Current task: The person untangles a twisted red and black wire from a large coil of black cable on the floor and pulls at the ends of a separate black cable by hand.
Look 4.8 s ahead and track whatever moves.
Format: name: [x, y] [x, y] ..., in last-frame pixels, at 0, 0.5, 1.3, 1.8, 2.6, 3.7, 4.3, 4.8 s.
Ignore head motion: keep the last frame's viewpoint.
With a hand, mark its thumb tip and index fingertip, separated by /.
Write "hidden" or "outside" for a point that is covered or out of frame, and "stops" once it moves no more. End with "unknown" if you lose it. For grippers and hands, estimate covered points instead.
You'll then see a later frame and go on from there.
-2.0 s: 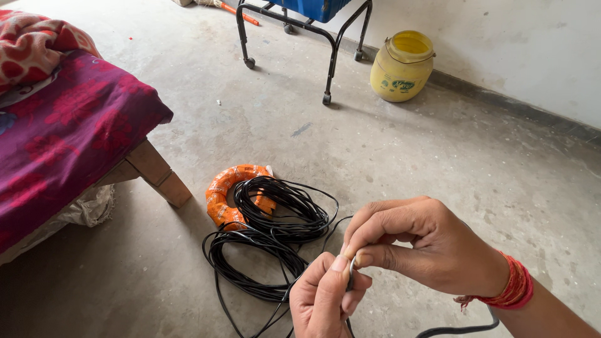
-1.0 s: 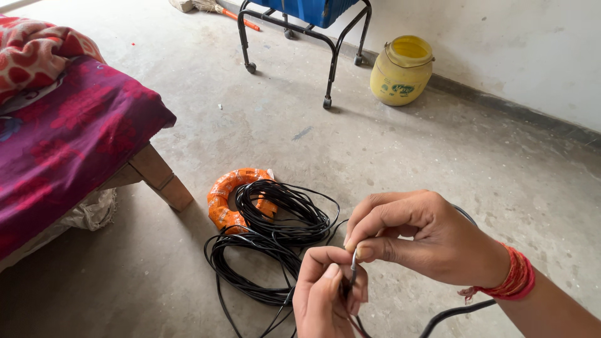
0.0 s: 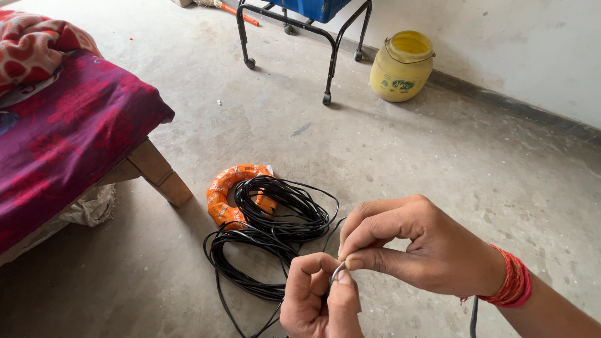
black cable with stripped red and black wire ends: [336, 274] [343, 281] [340, 283] [337, 282] [351, 264] [332, 248] [331, 251] [334, 257]
left hand: [339, 271]/[338, 269] [349, 287]/[349, 271] [330, 280]/[342, 271] [327, 282]/[337, 272] [345, 271]/[349, 270] [317, 247]/[324, 234] [316, 250]/[325, 241] [320, 255]/[325, 249]
right hand: [353, 268]/[349, 264] [351, 262]/[338, 260] [349, 272]/[343, 269] [348, 269]/[349, 266] [358, 252]/[356, 248] [347, 267]/[354, 289] [351, 272]/[343, 284] [353, 277]/[345, 292]

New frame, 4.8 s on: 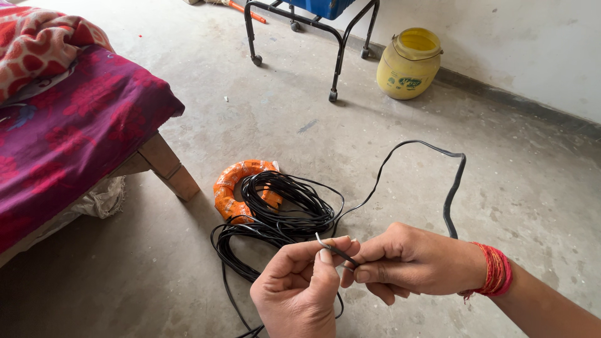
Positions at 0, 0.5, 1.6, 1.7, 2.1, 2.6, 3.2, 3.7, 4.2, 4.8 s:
black cable with stripped red and black wire ends: [340, 253] [344, 253] [344, 251] [348, 249] [361, 239] [360, 239] [365, 241] [348, 246] [358, 279] [363, 254]
left hand: [326, 251]/[331, 245] [329, 245]/[334, 242] [333, 244]/[339, 237] [335, 243]/[341, 233] [363, 248]/[363, 239] [363, 250]/[364, 244] [368, 252]/[364, 248] [351, 250]/[345, 252] [365, 264]/[366, 256] [364, 259]/[360, 252]
right hand: [359, 273]/[351, 288] [366, 278]/[357, 296] [370, 283]/[362, 300] [370, 276]/[361, 289] [372, 267]/[362, 260] [382, 230]/[356, 231] [373, 233]/[362, 236] [358, 241]/[368, 235] [370, 252]/[381, 248] [380, 207]/[389, 199]

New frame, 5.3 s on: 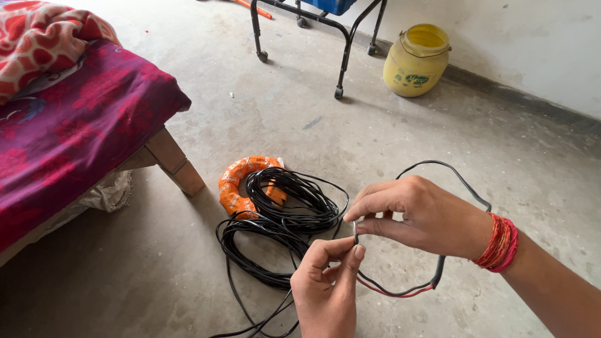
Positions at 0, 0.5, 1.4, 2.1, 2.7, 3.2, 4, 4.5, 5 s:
black cable with stripped red and black wire ends: [356, 239] [347, 240] [353, 249] [357, 260] [380, 279] [370, 260] [363, 253] [362, 250] [373, 240]
left hand: [361, 248]/[356, 244] [351, 251]/[347, 246] [360, 265]/[351, 263] [355, 266]/[356, 259] [371, 272]/[361, 274] [358, 257]/[342, 273] [354, 253]/[342, 273] [354, 254]/[345, 272] [366, 258]/[366, 251]
right hand: [361, 231]/[350, 219] [353, 230]/[345, 219] [354, 262]/[351, 240] [377, 236]/[369, 242] [418, 299]/[382, 268] [399, 279]/[356, 257] [372, 270]/[343, 256] [369, 265]/[344, 254] [388, 247]/[364, 240]

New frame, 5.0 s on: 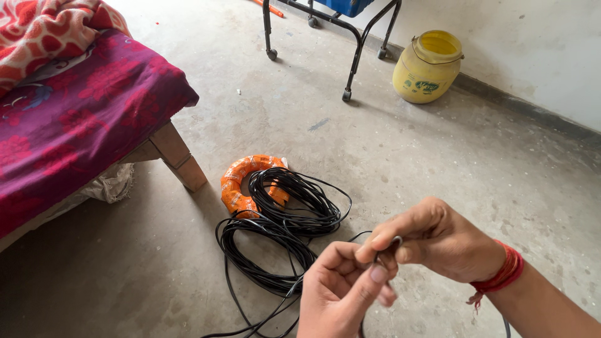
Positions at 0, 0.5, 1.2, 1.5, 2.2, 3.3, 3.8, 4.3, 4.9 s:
black cable with stripped red and black wire ends: [385, 249] [390, 262] [355, 238] [348, 238] [352, 241] [362, 245] [367, 247] [367, 251] [371, 265]
left hand: [376, 266]/[375, 259] [371, 262]/[386, 248] [363, 253]/[372, 248] [358, 249]/[365, 239] [359, 253]/[372, 244] [370, 255]/[372, 240] [368, 261]/[383, 263] [363, 264]/[381, 275] [371, 279]/[387, 286]
right hand: [402, 258]/[376, 248] [418, 211]/[393, 203] [382, 207]/[358, 189] [375, 235]/[367, 223] [370, 241]/[363, 224] [381, 245]/[367, 245] [380, 251]/[371, 251] [382, 254]/[369, 250] [385, 265]/[375, 269]

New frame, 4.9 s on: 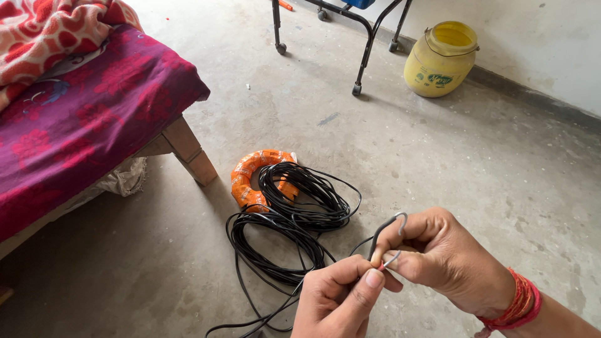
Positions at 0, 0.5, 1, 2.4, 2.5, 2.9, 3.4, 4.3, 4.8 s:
left hand: [378, 274]/[394, 281] [382, 272]/[390, 271] [385, 260]/[380, 247] [392, 264]/[400, 257] [390, 264]/[398, 257] [388, 261]/[395, 254] [391, 261]/[399, 258] [386, 262]/[388, 271] [389, 265]/[392, 274]
right hand: [392, 260]/[382, 264] [403, 237]/[395, 236] [405, 264]/[394, 242] [404, 227]/[413, 226] [419, 202]/[422, 203] [413, 205]/[415, 202] [406, 251]/[392, 252] [400, 252]/[390, 253] [405, 256]/[394, 257]

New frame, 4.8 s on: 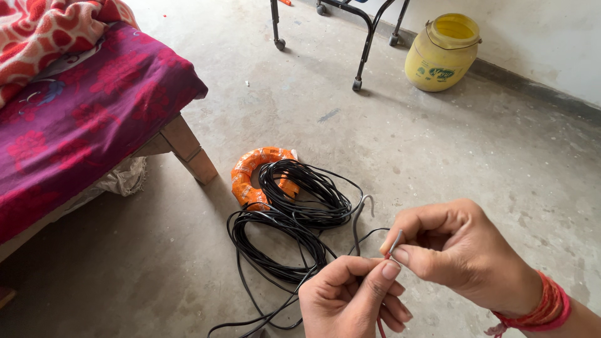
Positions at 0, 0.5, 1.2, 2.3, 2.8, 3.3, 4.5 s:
black cable with stripped red and black wire ends: [382, 254] [395, 261] [406, 282] [404, 268] [400, 270] [402, 261] [383, 250]
left hand: [389, 264]/[393, 273] [403, 274]/[405, 289] [407, 293]/[410, 305] [420, 277]/[409, 286] [413, 285]/[415, 288] [404, 278]/[408, 285] [389, 259]/[392, 271]
right hand: [406, 255]/[394, 256] [420, 264]/[412, 261] [424, 288]/[418, 265] [423, 277]/[435, 269] [421, 284]/[408, 269] [432, 285]/[421, 261] [410, 244]/[411, 227]

